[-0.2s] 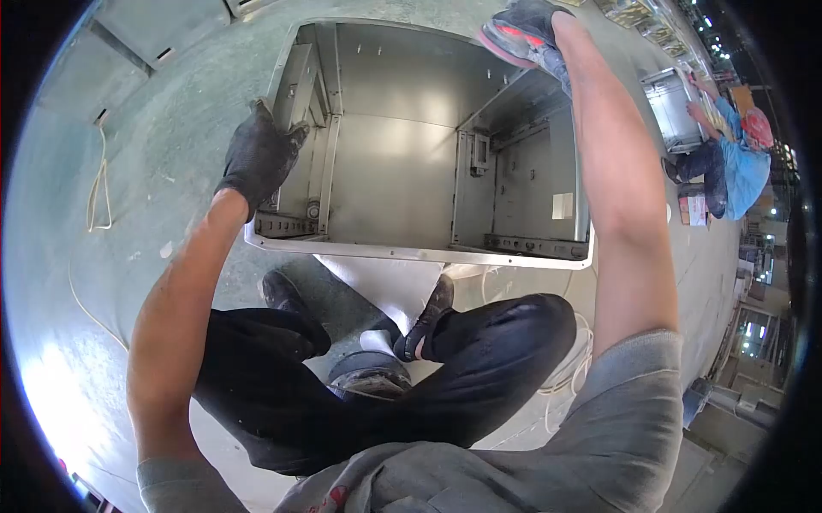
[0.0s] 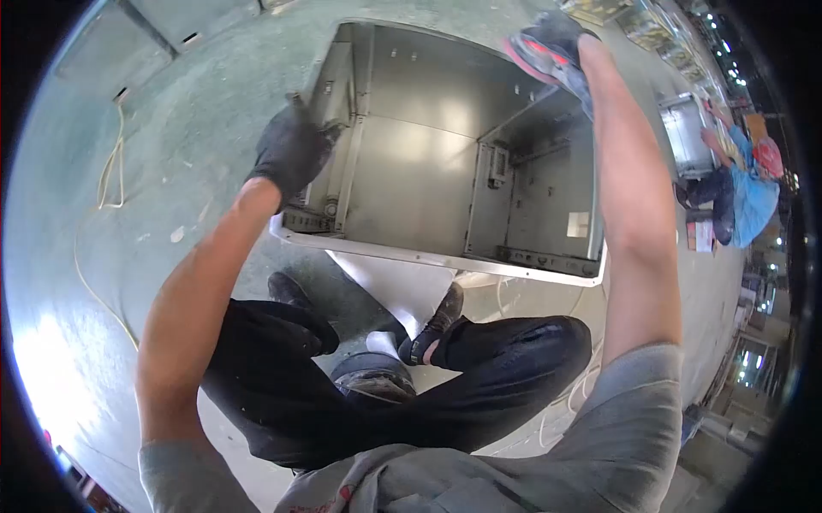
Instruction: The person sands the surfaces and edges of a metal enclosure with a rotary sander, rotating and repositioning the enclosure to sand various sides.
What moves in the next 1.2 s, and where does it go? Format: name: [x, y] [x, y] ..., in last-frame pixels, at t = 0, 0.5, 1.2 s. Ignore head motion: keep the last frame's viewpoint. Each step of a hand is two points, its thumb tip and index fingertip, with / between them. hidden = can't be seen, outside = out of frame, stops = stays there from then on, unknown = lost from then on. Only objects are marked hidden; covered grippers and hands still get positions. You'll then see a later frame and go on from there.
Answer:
open metal enclosure: [443, 154] [401, 157] [383, 233]
rotary sander with red pad: [546, 56] [390, 15] [281, 118]
left hand: [332, 125]/[294, 106] [324, 162]/[291, 146] [159, 183]/[152, 180]
right hand: [524, 37]/[527, 30] outside [249, 117]/[260, 92]

